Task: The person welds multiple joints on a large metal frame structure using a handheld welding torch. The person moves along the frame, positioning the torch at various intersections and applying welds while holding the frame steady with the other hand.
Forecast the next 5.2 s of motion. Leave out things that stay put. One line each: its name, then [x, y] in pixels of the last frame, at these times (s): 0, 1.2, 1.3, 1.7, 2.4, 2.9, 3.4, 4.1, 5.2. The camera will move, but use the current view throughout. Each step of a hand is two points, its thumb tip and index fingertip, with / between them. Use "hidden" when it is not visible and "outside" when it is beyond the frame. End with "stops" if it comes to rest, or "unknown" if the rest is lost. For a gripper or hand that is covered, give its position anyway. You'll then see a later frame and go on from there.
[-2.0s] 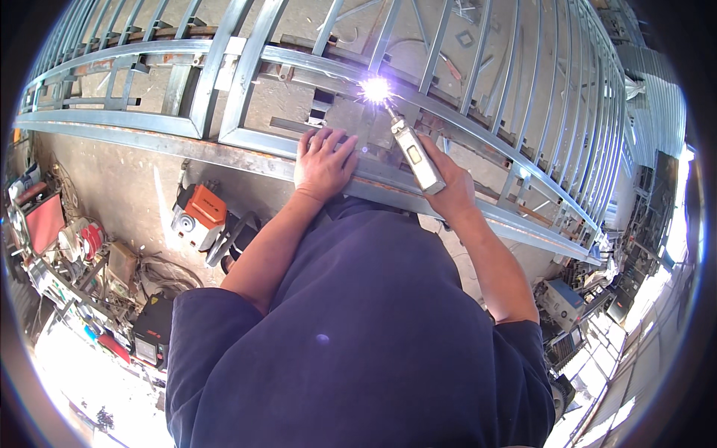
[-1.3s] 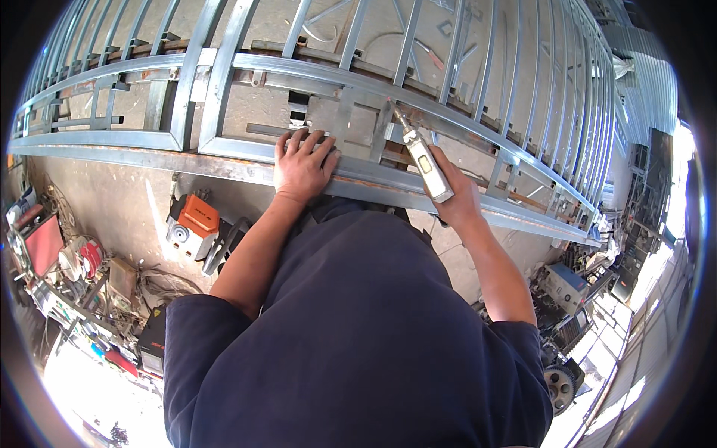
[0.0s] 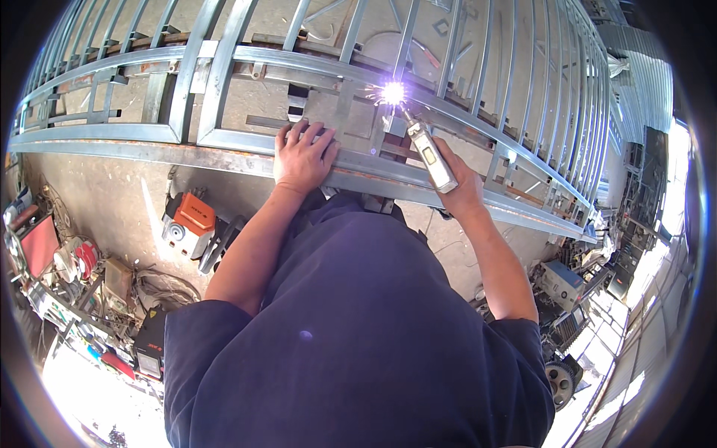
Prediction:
silver handheld welding torch with red grip: [431, 157] [406, 130] [406, 131] [408, 132] [414, 133] [447, 140] [444, 144] [447, 145] [508, 152]
left hand: [335, 145]/[333, 132] [247, 150]/[236, 183] [247, 150]/[237, 184] [246, 149]/[237, 184] [247, 150]/[237, 184] [245, 149]/[236, 184] [244, 148]/[238, 182] [245, 148]/[239, 182] [246, 159]/[239, 170]
right hand: [434, 177]/[436, 136] [412, 154]/[397, 142] [412, 156]/[399, 144] [413, 156]/[400, 143] [417, 157]/[403, 144] [452, 161]/[443, 153] [451, 168]/[435, 152] [452, 170]/[439, 157] [514, 185]/[502, 172]

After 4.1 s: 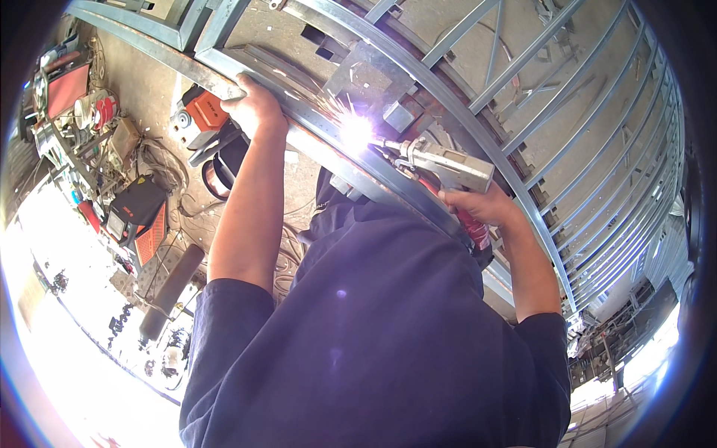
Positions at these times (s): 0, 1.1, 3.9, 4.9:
silver handheld welding torch with red grip: [453, 168] [510, 220] hidden [602, 205]
left hand: [240, 74]/[230, 102] [239, 84]/[238, 91] [450, 289]/[450, 273] [521, 110]/[509, 90]
right hand: [440, 197]/[439, 175] [492, 260]/[492, 235] unknown

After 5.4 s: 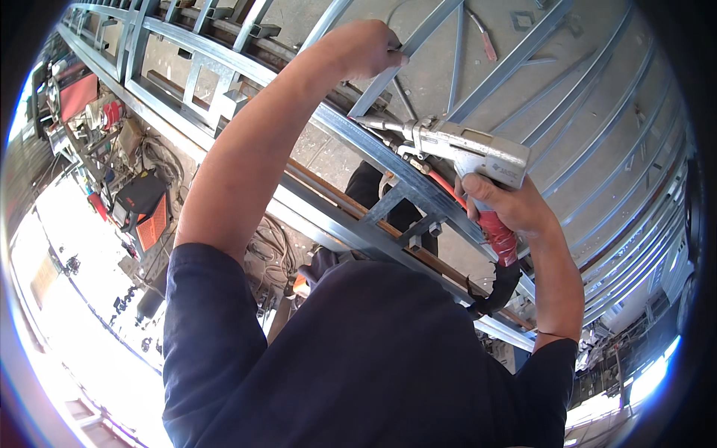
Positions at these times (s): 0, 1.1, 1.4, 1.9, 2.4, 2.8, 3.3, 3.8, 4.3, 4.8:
silver handheld welding torch with red grip: [475, 152] [469, 151] [470, 153] [469, 154] [473, 156] [480, 161] [516, 203] stops
left hand: [405, 62]/[394, 52] [401, 59]/[392, 49] [403, 60]/[394, 51] [402, 58]/[393, 50] [402, 58]/[393, 50] [401, 58]/[393, 47] [460, 105]/[453, 84] stops
right hand: [466, 180]/[458, 171] [460, 180]/[453, 166] [458, 181]/[448, 158] [456, 183]/[451, 162] [460, 185]/[454, 162] [471, 191]/[466, 170] [506, 229]/[499, 210] [501, 228]/[493, 204] [501, 229]/[494, 207] [503, 231]/[496, 210]

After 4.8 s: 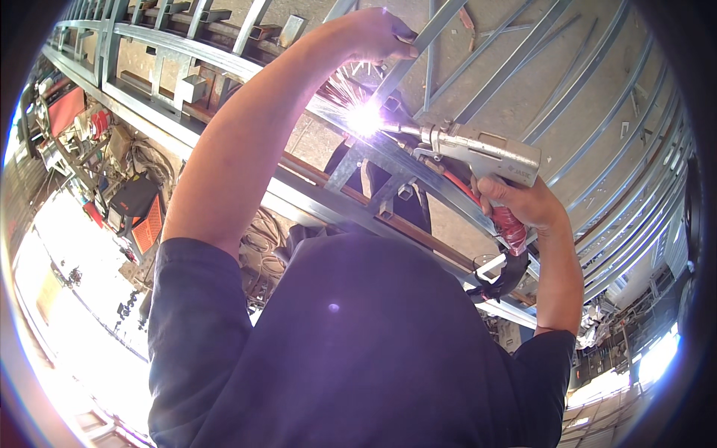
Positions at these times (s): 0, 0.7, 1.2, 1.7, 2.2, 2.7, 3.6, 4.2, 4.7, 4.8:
silver handheld welding torch with red grip: [486, 155] [526, 199] [519, 193] [519, 194] [521, 197] [549, 217] [541, 223] stops
left hand: [420, 57]/[414, 37] [473, 103]/[455, 83] [471, 107]/[454, 87] [470, 107]/[453, 89] [470, 106]/[454, 87] [502, 106]/[494, 69] [502, 147]/[488, 113] [501, 148]/[486, 110] [503, 149]/[492, 113] [505, 148]/[493, 113]
right hand: [477, 185]/[471, 166] [523, 224]/[510, 197] [515, 222]/[503, 196] [516, 224]/[503, 194] [516, 226]/[505, 200] [545, 243]/[535, 224] [539, 249]/[528, 218] [539, 250]/[527, 221] [540, 250]/[530, 225] [540, 250]/[532, 229]

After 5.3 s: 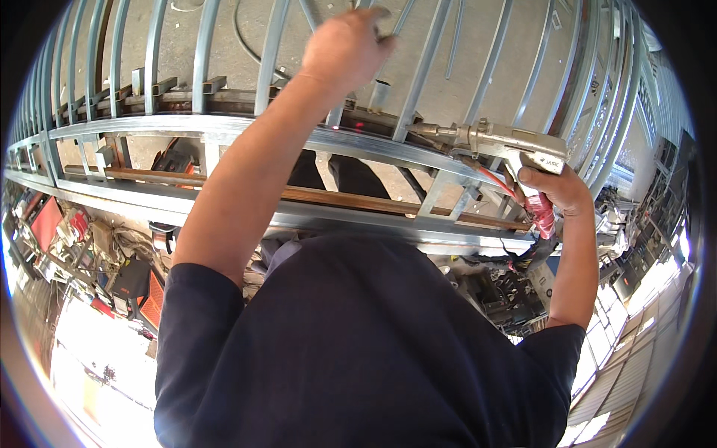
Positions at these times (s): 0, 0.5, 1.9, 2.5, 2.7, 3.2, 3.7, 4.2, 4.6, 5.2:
silver handheld welding torch with red grip: [516, 147] [492, 135] [495, 136] [500, 142] [526, 155] [463, 214] [314, 211] [251, 196] [253, 192] [255, 191]
left hand: [399, 48]/[382, 21] [413, 85]/[396, 70] [410, 86]/[390, 59] [412, 84]/[391, 61] [405, 68]/[378, 43] [261, 156]/[202, 143] [269, 158]/[215, 135] [271, 160]/[221, 132] stops
right hand: [518, 174]/[509, 163] [502, 159]/[485, 148] [503, 162]/[482, 145] [507, 167]/[490, 151] [531, 180]/[514, 164] [457, 246]/[450, 212] [300, 240]/[311, 186] [259, 215]/[245, 176] [260, 209]/[248, 172] [263, 208]/[250, 172]

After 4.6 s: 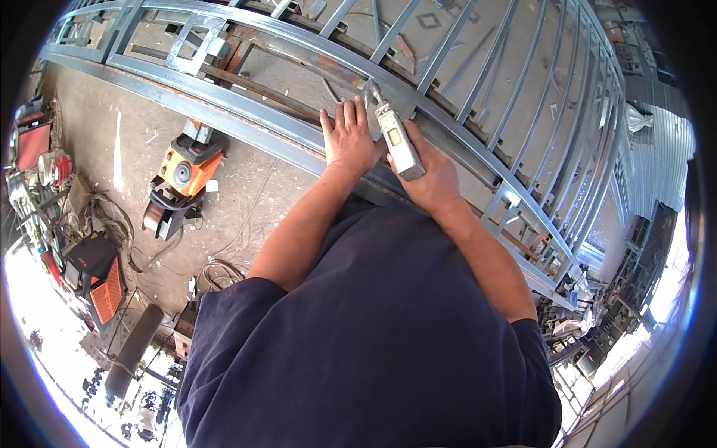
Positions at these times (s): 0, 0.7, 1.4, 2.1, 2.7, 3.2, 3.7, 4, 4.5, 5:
silver handheld welding torch with red grip: [398, 142] [398, 143] [419, 166] [429, 172] [432, 172] [447, 180] [428, 148] [417, 140] [418, 144] [421, 145]
left hand: [387, 136]/[354, 96] [384, 137]/[355, 97] [386, 139]/[354, 96] [386, 138]/[353, 95] [384, 138]/[352, 96] [377, 134]/[346, 93] [252, 132]/[235, 152] [251, 134]/[238, 156] [249, 133]/[238, 158] [250, 132]/[232, 162]
right hand: [392, 162]/[406, 122] [393, 162]/[407, 123] [417, 188]/[428, 145] [429, 194]/[439, 152] [428, 196]/[443, 152] [441, 202]/[453, 160] [425, 175]/[411, 152] [415, 165]/[403, 151] [417, 168]/[403, 155] [419, 171]/[409, 157]

